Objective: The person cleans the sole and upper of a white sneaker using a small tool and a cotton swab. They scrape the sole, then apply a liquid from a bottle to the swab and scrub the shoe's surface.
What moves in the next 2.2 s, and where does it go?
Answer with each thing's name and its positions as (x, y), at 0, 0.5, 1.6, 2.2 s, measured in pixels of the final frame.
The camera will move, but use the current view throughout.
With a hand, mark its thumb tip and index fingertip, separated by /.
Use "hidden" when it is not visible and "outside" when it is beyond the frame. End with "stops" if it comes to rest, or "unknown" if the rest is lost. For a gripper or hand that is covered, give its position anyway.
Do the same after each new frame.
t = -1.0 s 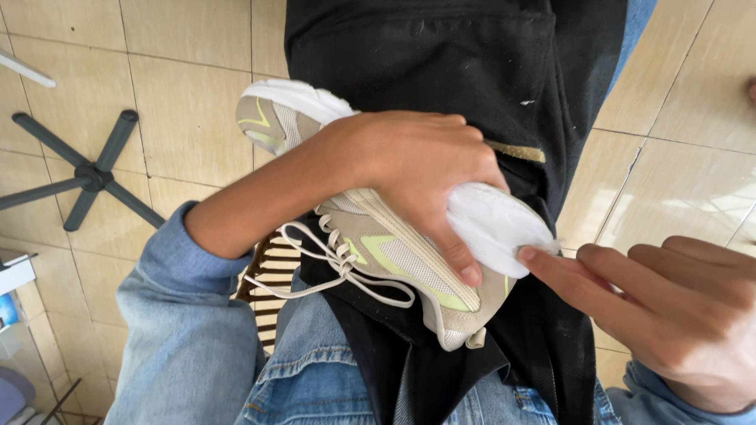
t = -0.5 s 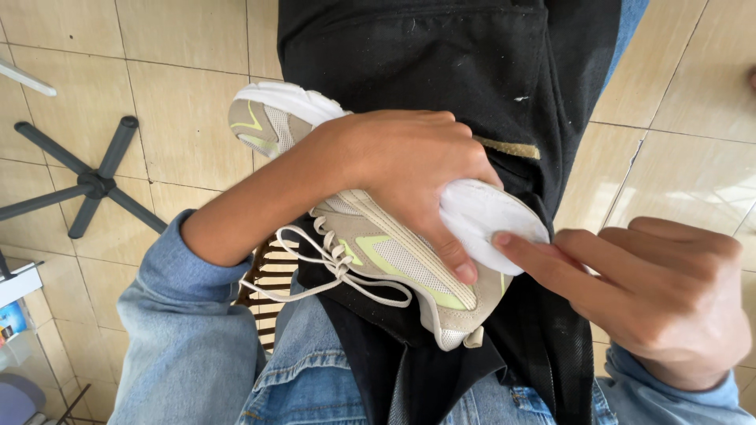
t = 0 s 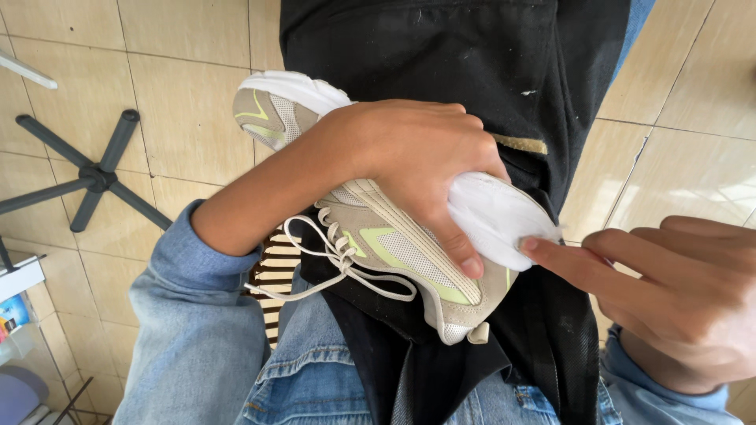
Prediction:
white and beige sneaker: (396, 224) (395, 219) (419, 106) (403, 262)
small scraping tool: (565, 246) hidden (539, 170) (520, 339)
left hand: (476, 280)/(452, 212) (478, 276)/(446, 206) (527, 212)/(451, 165) (479, 377)/(417, 336)
right hand: (613, 240)/(531, 238) (545, 221)/(512, 228) (545, 170)/(534, 178) (516, 345)/(501, 350)

